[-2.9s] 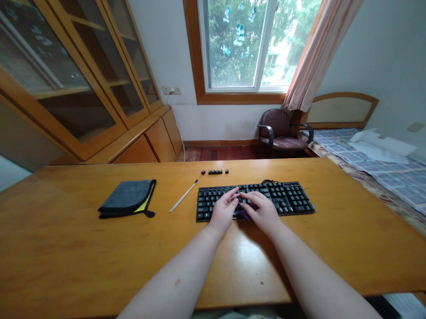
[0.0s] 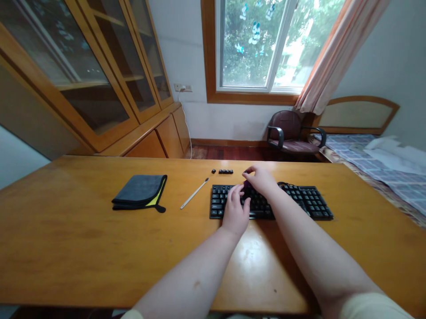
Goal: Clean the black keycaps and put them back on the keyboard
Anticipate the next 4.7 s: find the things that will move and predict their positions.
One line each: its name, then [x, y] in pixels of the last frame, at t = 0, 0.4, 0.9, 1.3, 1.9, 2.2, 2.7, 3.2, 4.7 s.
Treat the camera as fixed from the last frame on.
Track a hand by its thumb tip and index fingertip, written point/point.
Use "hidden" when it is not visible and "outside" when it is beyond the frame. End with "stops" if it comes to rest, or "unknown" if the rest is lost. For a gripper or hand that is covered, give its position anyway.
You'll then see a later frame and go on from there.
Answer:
small purple cloth: [247, 185] [261, 215] [265, 194] [255, 199] [256, 204] [257, 204] [259, 205] [263, 204] [258, 206]
black keycap: [243, 175] [255, 203] [250, 198] [250, 200] [251, 196] [252, 199] stops
left hand: [247, 200]/[245, 187] [256, 206]/[262, 198] [253, 202]/[250, 195] [256, 204]/[248, 199] [251, 201]/[250, 194] [251, 202]/[252, 198] [253, 202]/[253, 199] [257, 203]/[253, 197] [253, 202]/[254, 197]
right hand: [244, 174]/[246, 175] [257, 203]/[255, 203] [264, 197]/[266, 188] [260, 198]/[254, 194] [260, 205]/[254, 190] [257, 207]/[254, 195] [259, 201]/[258, 202] [264, 199]/[260, 198] [258, 202]/[256, 199]

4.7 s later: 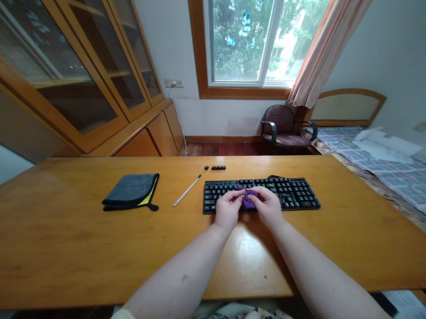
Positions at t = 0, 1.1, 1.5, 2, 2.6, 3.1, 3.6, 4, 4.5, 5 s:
black keyboard: [260, 195] [260, 195] [260, 195] [260, 195] [260, 195] [260, 195] [260, 195] [260, 195] [260, 195] [269, 194]
small purple cloth: [248, 199] [252, 192] [249, 198] [257, 195] hidden hidden hidden hidden hidden hidden
black keycap: [244, 193] [246, 194] [243, 199] [242, 192] [242, 192] [240, 178] [237, 183] [237, 184] [234, 183] hidden
left hand: [244, 195]/[245, 191] [246, 199]/[246, 190] [246, 202]/[248, 194] [244, 196]/[242, 188] [242, 195]/[240, 184] [248, 208]/[246, 193] stops
right hand: [248, 195]/[246, 193] [255, 188]/[249, 185] [246, 195]/[243, 192] [259, 183]/[255, 187] [247, 197]/[240, 192] [241, 179]/[239, 177] [238, 182]/[236, 181] [241, 184]/[236, 184] [235, 181]/[236, 182] [232, 170]/[231, 167]

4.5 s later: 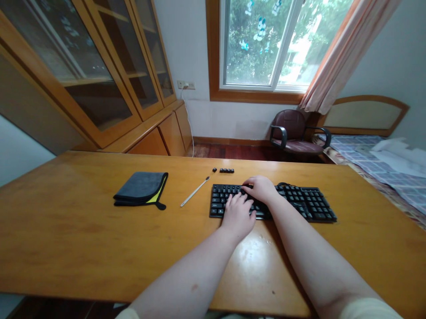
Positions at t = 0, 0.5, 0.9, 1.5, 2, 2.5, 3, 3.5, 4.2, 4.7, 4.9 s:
black keyboard: [272, 203] [281, 203] stops
small purple cloth: hidden hidden hidden hidden hidden [251, 189] [247, 197] [247, 198] [249, 198] [251, 190] [248, 194]
black keycap: [232, 171] [232, 171] [233, 171] [246, 185] [253, 195] [245, 192] stops
left hand: [255, 213]/[255, 202] [256, 216]/[257, 203] [257, 218]/[258, 210] [248, 200]/[247, 185] [250, 201]/[254, 194] [243, 195]/[244, 191] [241, 193]/[237, 188] [241, 194]/[239, 190] [242, 195]/[240, 189] stops
right hand: [243, 186]/[244, 186] [240, 173]/[240, 171] [234, 172]/[234, 170] [247, 187]/[246, 185] [252, 199]/[250, 198] [253, 190]/[249, 184] [252, 193]/[244, 184] [248, 198]/[244, 187] [246, 191]/[246, 192] [250, 186]/[247, 184] [246, 190]/[246, 182]

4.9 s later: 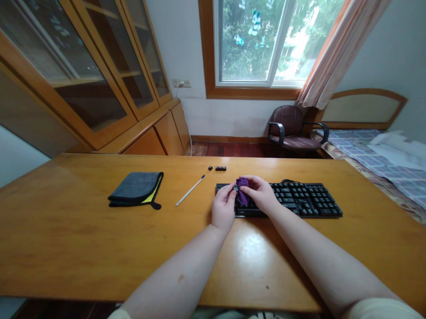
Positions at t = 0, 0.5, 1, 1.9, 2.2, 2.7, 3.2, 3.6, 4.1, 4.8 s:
small purple cloth: [243, 191] [241, 191] [243, 196] [246, 187] [244, 196] [246, 189] [255, 187] [248, 190] hidden hidden
black keycap: [236, 188] [234, 186] [237, 189] [236, 188] [235, 194] [241, 192] [235, 190] [236, 190] [245, 183] [242, 186]
left hand: [235, 191]/[235, 183] [235, 190]/[233, 183] [236, 192]/[236, 187] [237, 192]/[234, 185] [238, 197]/[239, 191] [242, 195]/[239, 190] [240, 193]/[232, 188] [237, 195]/[234, 189] [255, 216]/[256, 204] [253, 213]/[255, 206]
right hand: [241, 188]/[241, 179] [242, 189]/[239, 180] [240, 191]/[239, 190] [246, 181]/[242, 178] [237, 195]/[234, 191] [241, 183]/[240, 183] [249, 179]/[246, 180] [237, 192]/[236, 188] [247, 184]/[244, 181] [245, 185]/[242, 185]

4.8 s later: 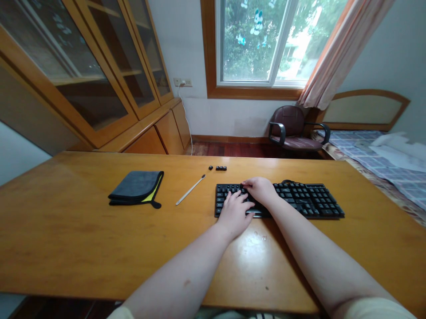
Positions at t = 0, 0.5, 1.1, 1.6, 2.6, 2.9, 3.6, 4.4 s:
black keycap: [225, 168] [225, 168] [225, 168] [226, 170] [253, 199] [249, 196] [251, 201] [251, 200]
left hand: [253, 213]/[256, 206] [253, 214]/[255, 207] [254, 213]/[258, 209] [254, 211]/[258, 212] [252, 205]/[255, 199] [249, 200]/[249, 193] [252, 204]/[250, 199] [253, 202]/[250, 199]
right hand: [246, 185]/[242, 185] [246, 188]/[242, 186] [231, 170]/[230, 168] [228, 171]/[228, 170] [258, 201]/[254, 196] [259, 205]/[258, 193] [255, 204]/[251, 191] [256, 199]/[253, 198]

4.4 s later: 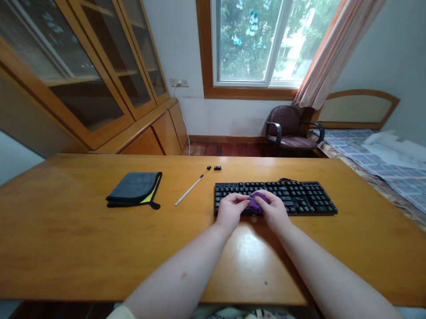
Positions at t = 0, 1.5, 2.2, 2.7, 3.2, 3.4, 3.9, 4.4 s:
left hand: [251, 201]/[248, 198] [247, 196]/[247, 192] [249, 200]/[248, 197] [247, 197]/[245, 190] [247, 198]/[243, 192] [246, 200]/[245, 195] [251, 203]/[249, 199] [248, 198]/[241, 192]
right hand: [254, 197]/[251, 197] [254, 197]/[253, 188] [255, 198]/[253, 197] [261, 195]/[258, 192] [259, 197]/[257, 190] [255, 199]/[256, 192] [253, 195]/[253, 195] [260, 195]/[258, 195]

